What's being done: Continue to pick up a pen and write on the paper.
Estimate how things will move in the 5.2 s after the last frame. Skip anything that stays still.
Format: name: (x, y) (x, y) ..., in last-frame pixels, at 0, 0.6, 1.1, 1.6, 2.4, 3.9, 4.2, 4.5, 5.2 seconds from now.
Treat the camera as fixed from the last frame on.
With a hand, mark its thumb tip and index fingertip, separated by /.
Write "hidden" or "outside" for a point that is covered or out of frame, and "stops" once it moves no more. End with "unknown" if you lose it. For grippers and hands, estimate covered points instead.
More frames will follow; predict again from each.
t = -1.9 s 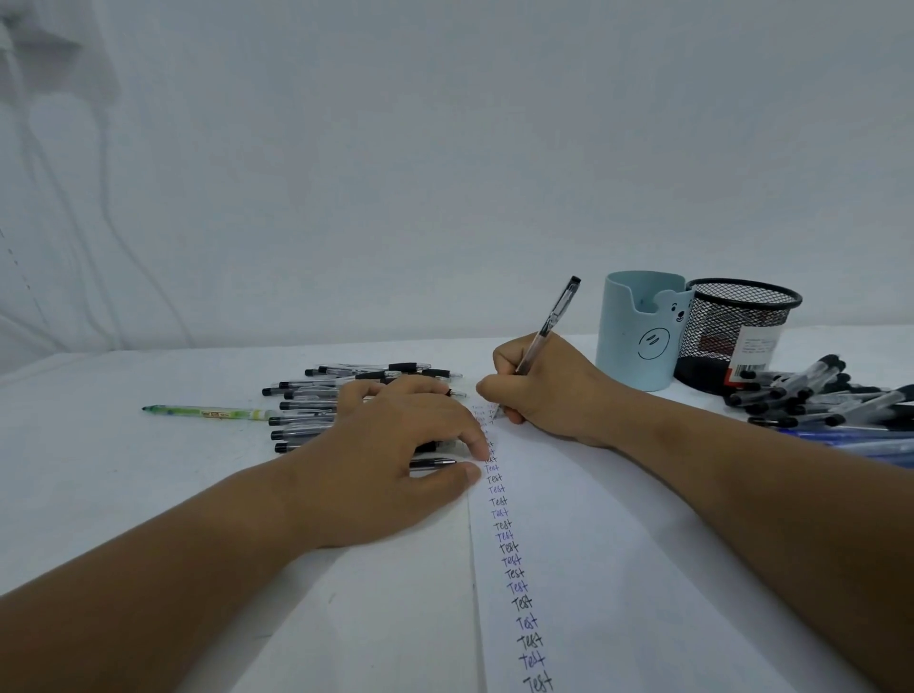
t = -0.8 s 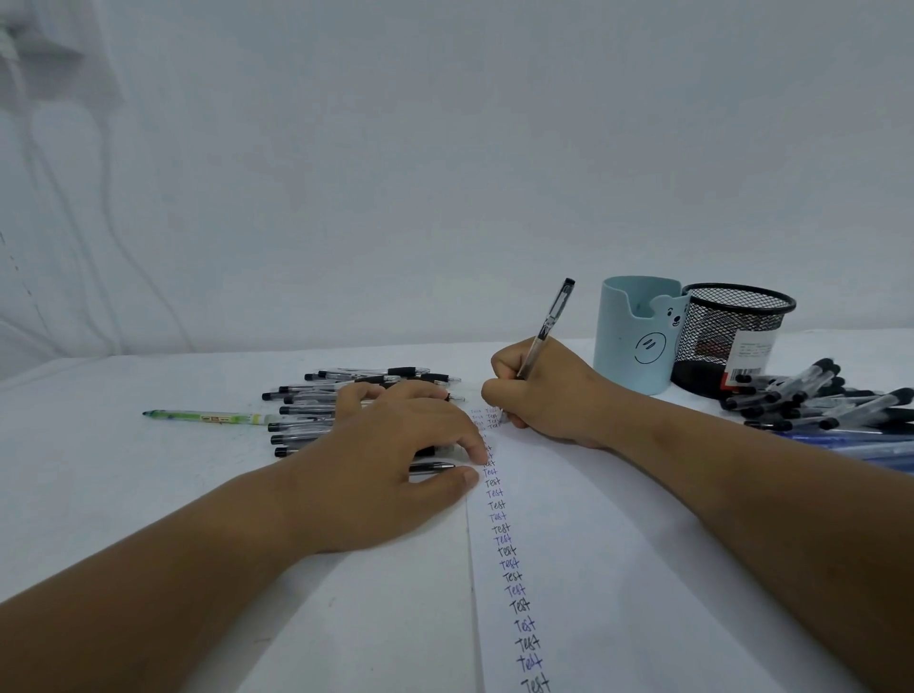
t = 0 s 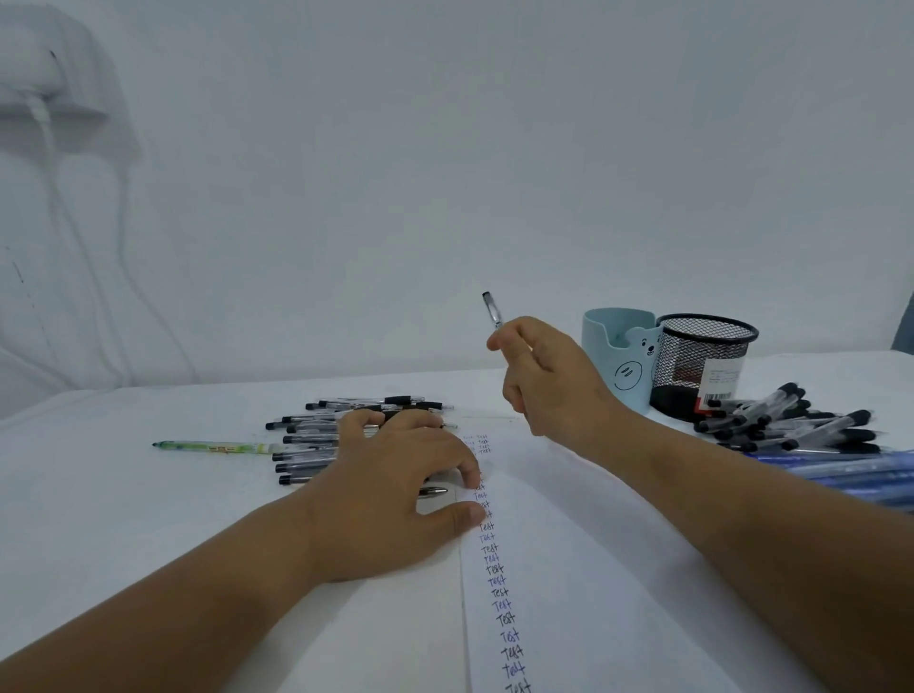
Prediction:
clear pen with black grip: (510, 350) (679, 360) (758, 406) hidden hidden hidden hidden hidden hidden
light blue bear pen holder: (621, 357) (621, 357) (621, 357) (621, 363) (536, 373) (540, 362) stops
green patterned pen: (221, 447) (221, 447) (221, 447) (221, 447) (221, 447) (409, 384) (448, 381) (524, 380) (542, 402)
left hand: (486, 509)/(475, 480) (529, 532)/(513, 492) (531, 531)/(519, 487) (522, 518)/(518, 496) (506, 504)/(504, 473) (384, 383)/(400, 390) (399, 401)/(408, 417) (478, 435)/(467, 397) (477, 490)/(485, 462)
right hand: (502, 329)/(491, 348) (680, 367)/(656, 349) (803, 411)/(766, 403) (667, 349)/(654, 331) (547, 360)/(535, 334) (415, 379)/(428, 377) (486, 366)/(491, 363) (478, 393)/(509, 389) (492, 427)/(495, 437)

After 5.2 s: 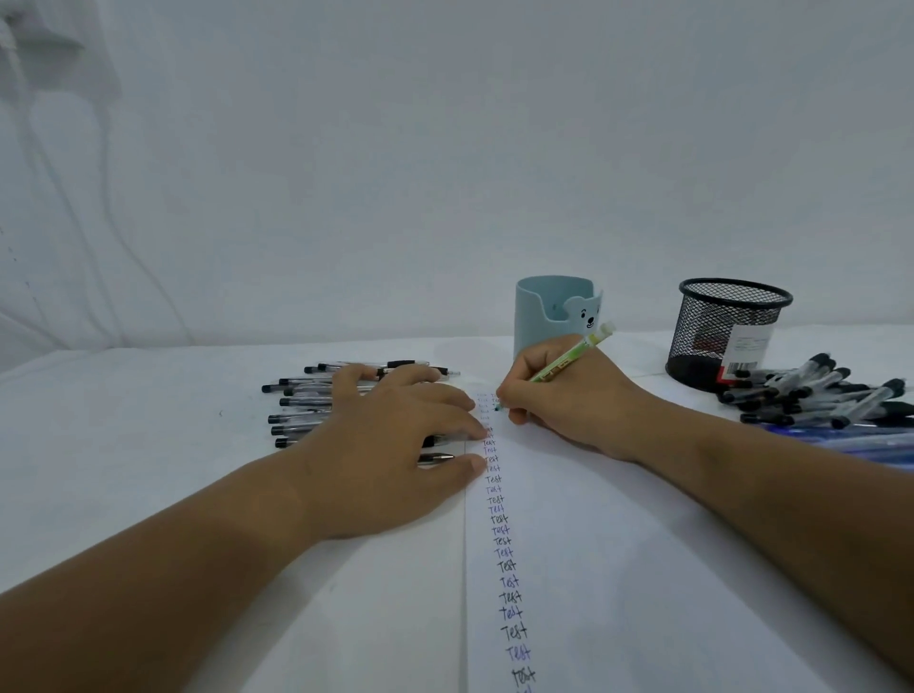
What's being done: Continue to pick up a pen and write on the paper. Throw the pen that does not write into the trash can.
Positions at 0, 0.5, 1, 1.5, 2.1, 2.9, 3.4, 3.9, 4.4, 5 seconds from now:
green patterned pen: (556, 367) (550, 369) (553, 377) (438, 324) outside hidden outside outside hidden hidden
left hand: (488, 457)/(494, 429) (484, 457)/(493, 428) (484, 452)/(497, 425) (380, 296)/(398, 283) outside unknown
right hand: (502, 393)/(505, 404) (498, 397)/(504, 410) (493, 391)/(487, 382) (478, 362)/(488, 362) outside unknown

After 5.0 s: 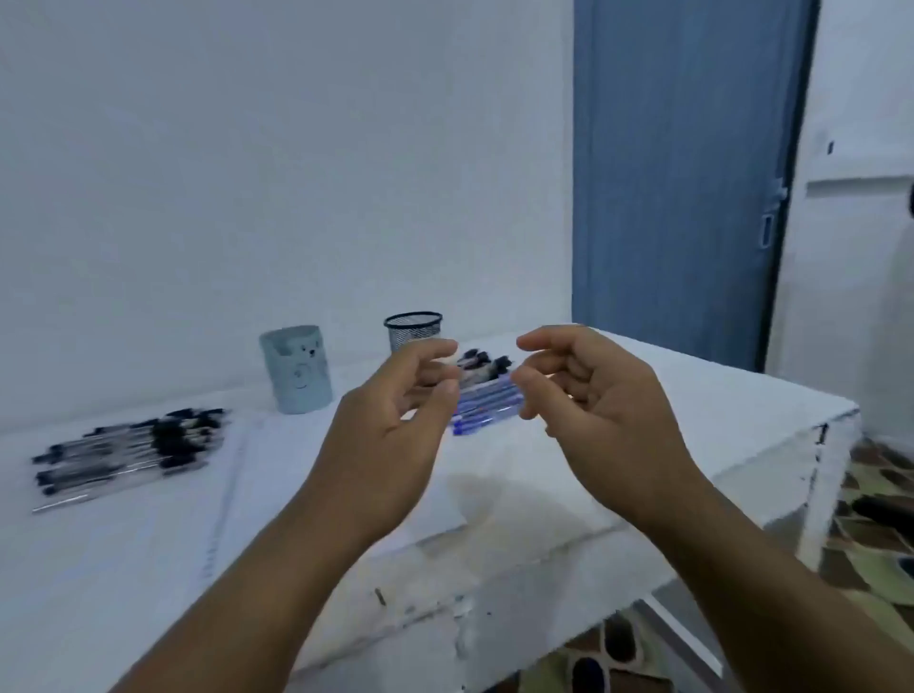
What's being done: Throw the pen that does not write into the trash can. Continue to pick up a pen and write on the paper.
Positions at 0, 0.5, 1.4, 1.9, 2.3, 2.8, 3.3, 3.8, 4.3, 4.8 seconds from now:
clear pen with black grip: hidden hidden (128, 450) (189, 407) (218, 389) (217, 399) (292, 371) (285, 382) stops
left hand: (453, 373)/(466, 346) (186, 413)/(206, 412) (159, 451)/(165, 444) (209, 402)/(221, 399) (148, 376)/(167, 385) (130, 399)/(168, 387) (190, 427)/(203, 408) (210, 476)/(236, 452) (221, 473)/(234, 453) (220, 473)/(235, 452)
right hand: (523, 371)/(517, 346) (276, 412)/(270, 402) (262, 449)/(258, 457) (247, 417)/(251, 410) (269, 394)/(278, 408) (272, 398)/(273, 407) (267, 400)/(273, 406) (253, 408)/(257, 417) stops

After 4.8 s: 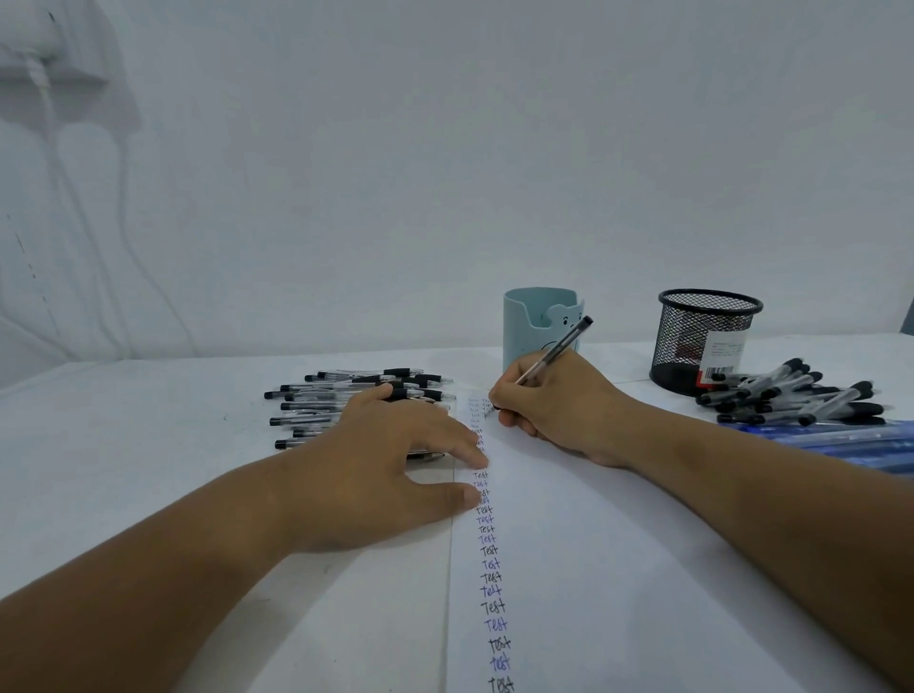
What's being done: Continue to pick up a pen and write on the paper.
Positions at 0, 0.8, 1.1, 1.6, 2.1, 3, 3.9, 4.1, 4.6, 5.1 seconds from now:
clear pen with black grip: (540, 366) (543, 363) (543, 363) (542, 363) (562, 314) (690, 309) hidden hidden hidden hidden
clear pen with black grip: hidden hidden hidden hidden hidden hidden hidden (369, 438) (353, 439) (366, 387)
left hand: (482, 487)/(493, 456) (481, 486)/(494, 459) (484, 492)/(499, 456) (482, 486)/(492, 458) (479, 484)/(490, 457) (510, 465)/(510, 447) (449, 453)/(461, 419) (408, 436)/(417, 405) (374, 432)/(375, 436) (362, 381)/(381, 390)
right hand: (496, 394)/(500, 406) (501, 395)/(505, 405) (502, 393)/(506, 403) (502, 392)/(508, 405) (525, 304)/(536, 347) (673, 312)/(647, 304) (739, 339)/(702, 335) (594, 389)/(566, 394) (503, 426)/(477, 435) (502, 413)/(473, 411)

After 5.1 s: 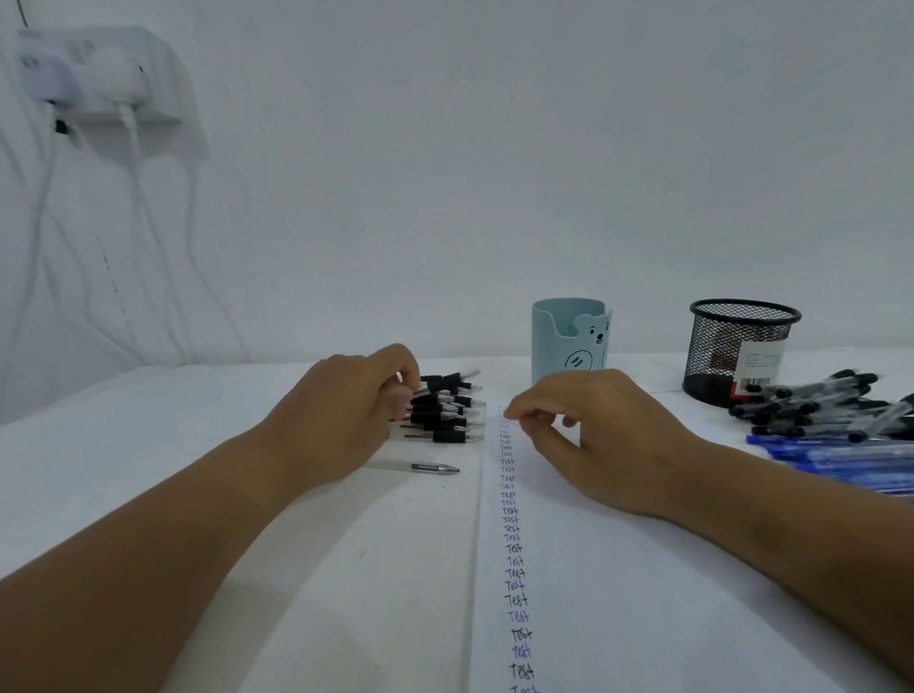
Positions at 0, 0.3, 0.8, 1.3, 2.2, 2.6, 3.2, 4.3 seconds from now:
clear pen with black grip: (400, 390) (427, 402) (481, 390) (535, 329) (567, 367) stops
left hand: (396, 384)/(413, 394) (460, 406)/(472, 405) (429, 380)/(454, 386) (466, 404)/(458, 359) (503, 472)/(510, 458) stops
right hand: (528, 417)/(500, 415) (507, 402)/(494, 403) (541, 394)/(522, 390) (555, 372)/(549, 369) (511, 390)/(537, 408) (513, 398)/(541, 414) (520, 398)/(543, 413) (524, 395)/(546, 409)

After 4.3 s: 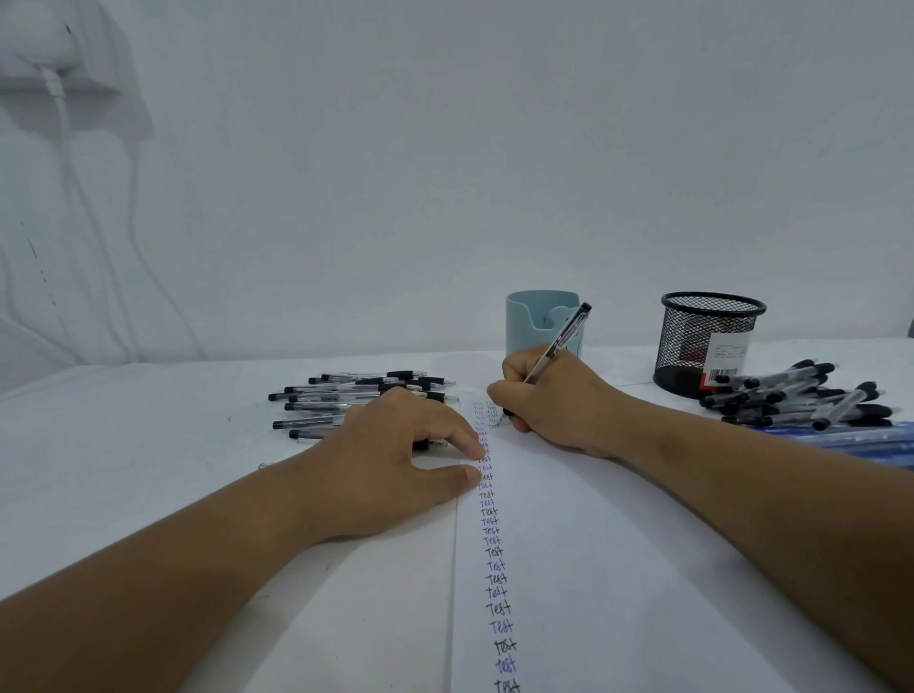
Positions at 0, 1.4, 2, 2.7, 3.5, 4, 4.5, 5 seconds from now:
clear pen with black grip: (544, 363) (532, 353) (770, 377) hidden hidden hidden hidden hidden
white pen with silver tip: (264, 466) (264, 466) (264, 466) (264, 466) (458, 366) (514, 350) (560, 363) (547, 372)
left hand: (477, 470)/(486, 454) (503, 458)/(500, 442) (487, 462)/(509, 460) (403, 481)/(458, 445) (421, 341)/(406, 335) (443, 393)/(451, 386) (472, 451)/(474, 440) (480, 463)/(481, 448)
right hand: (500, 390)/(523, 404) (511, 363)/(512, 356) (782, 371)/(748, 365) (742, 371)/(683, 373) (472, 438)/(477, 409) (495, 357)/(520, 361) (497, 399)/(499, 403) (494, 412)/(506, 420)

